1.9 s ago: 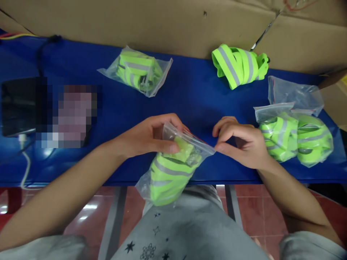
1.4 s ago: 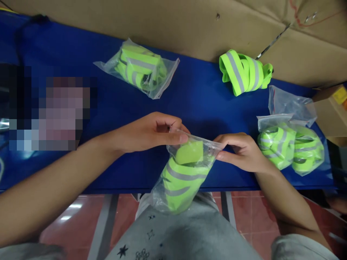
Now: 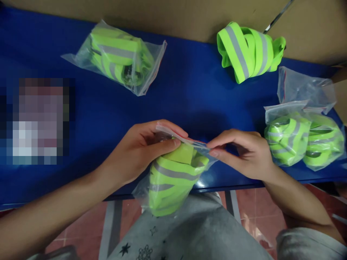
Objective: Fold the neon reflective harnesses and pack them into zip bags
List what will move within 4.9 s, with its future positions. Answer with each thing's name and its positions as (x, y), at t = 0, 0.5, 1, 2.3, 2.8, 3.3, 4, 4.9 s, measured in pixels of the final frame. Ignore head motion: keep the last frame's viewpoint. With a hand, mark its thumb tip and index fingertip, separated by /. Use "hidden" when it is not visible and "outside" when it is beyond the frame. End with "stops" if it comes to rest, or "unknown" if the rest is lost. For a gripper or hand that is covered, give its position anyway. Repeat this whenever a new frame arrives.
zip bag with folded neon harness: (175, 172) (176, 164) (181, 165) (188, 182) (191, 184) (194, 188) (193, 189) (187, 195)
left hand: (187, 142)/(186, 140) (177, 124)/(182, 121) (179, 128)/(189, 124) (194, 144)/(205, 135) (198, 149)/(212, 135) (202, 150)/(201, 150) (197, 149)/(202, 150) (199, 156)/(194, 170)
right hand: (210, 155)/(206, 147) (212, 143)/(218, 145) (215, 146)/(217, 147) (206, 148)/(213, 152) (207, 151)/(214, 154) (207, 155)/(210, 157) (201, 155)/(204, 154) (203, 155)/(204, 157)

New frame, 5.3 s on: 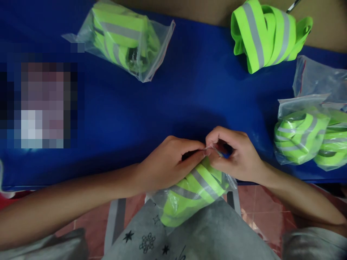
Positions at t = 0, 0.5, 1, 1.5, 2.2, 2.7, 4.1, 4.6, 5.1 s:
zip bag with folded neon harness: (193, 188) (193, 182) (192, 183) (180, 159) (216, 68) (196, 55) stops
neon reflective harness with black buckle: (269, 34) (269, 34) (269, 34) (269, 34) (269, 34) (269, 34) (213, 122) (188, 126) (163, 138)
left hand: (207, 151)/(196, 167) (199, 141)/(202, 148) (199, 141)/(200, 146) (181, 106)/(184, 120) (180, 121)/(169, 79) (186, 126)/(193, 112) (204, 201)/(164, 59) (167, 100)/(162, 93) unknown
right hand: (209, 150)/(211, 152) (208, 146)/(209, 145) (207, 153)/(209, 148) (217, 137)/(218, 141) (251, 82)/(243, 96) outside/(327, 63) (223, 132)/(208, 100) (206, 173)/(219, 113) (235, 154)/(239, 130)

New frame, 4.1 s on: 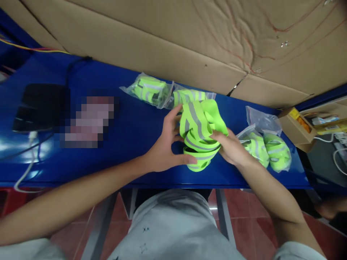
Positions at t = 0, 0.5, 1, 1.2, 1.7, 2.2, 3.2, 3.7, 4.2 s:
neon reflective harness with black buckle: (202, 134) (187, 137) (172, 142) (165, 144) (172, 148) (166, 146) (211, 174) (194, 162) (191, 166)
left hand: (199, 160)/(183, 103) (182, 118)/(177, 116) unknown
right hand: (206, 131)/(199, 120) (199, 153)/(204, 122) (216, 154)/(215, 136) (191, 174)/(190, 154) (215, 166)/(217, 150) (201, 166)/(196, 153) (210, 171)/(194, 141) (192, 154)/(197, 130) (192, 156)/(193, 138)

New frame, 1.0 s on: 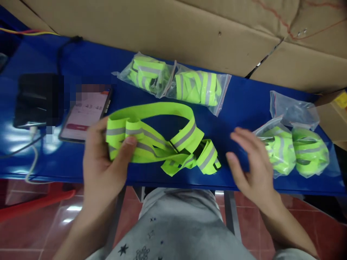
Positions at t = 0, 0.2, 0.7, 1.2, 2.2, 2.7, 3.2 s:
neon reflective harness with black buckle: (173, 141) (164, 144) (175, 147) (168, 145) (223, 182) (201, 161) (198, 165)
right hand: (227, 155)/(228, 135) (196, 177)/(194, 155) (225, 170)/(229, 150) (208, 167)/(202, 153) (218, 179)/(200, 140) (198, 152)/(204, 124) (197, 154)/(200, 134)

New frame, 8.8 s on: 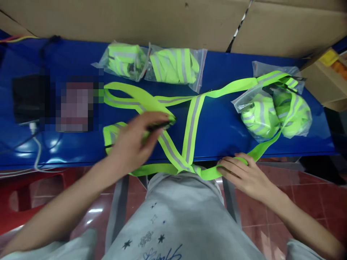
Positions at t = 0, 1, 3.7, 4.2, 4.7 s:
neon reflective harness with black buckle: (187, 126) (177, 130) (158, 131) (171, 135) (181, 142)
left hand: (165, 134)/(169, 122) (142, 115)/(148, 109) unknown
right hand: (223, 174)/(216, 172) (255, 175)/(250, 171) (254, 80)/(257, 82) (303, 47)/(301, 46) outside

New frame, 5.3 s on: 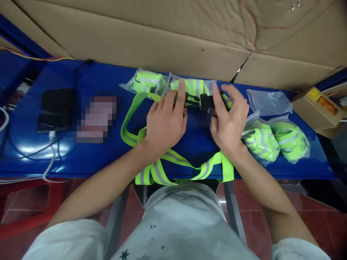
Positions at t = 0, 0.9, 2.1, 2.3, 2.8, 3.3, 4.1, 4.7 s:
neon reflective harness with black buckle: (182, 148) (185, 149) (197, 131) (198, 135) (189, 142) (185, 143) (190, 144) (191, 147)
left hand: (182, 109)/(186, 84) (202, 121)/(195, 72) (195, 103)/(179, 38) (209, 113)/(207, 98) (203, 112)/(205, 108) (209, 123)/(207, 113) (212, 143)/(213, 137) (209, 122)/(208, 117)
right hand: (218, 113)/(210, 85) (207, 113)/(212, 78) (254, 88)/(220, 92) (239, 90)/(213, 104) (223, 91)/(196, 102) (205, 104)/(190, 106) (213, 96)/(210, 112) (211, 118)/(205, 106)

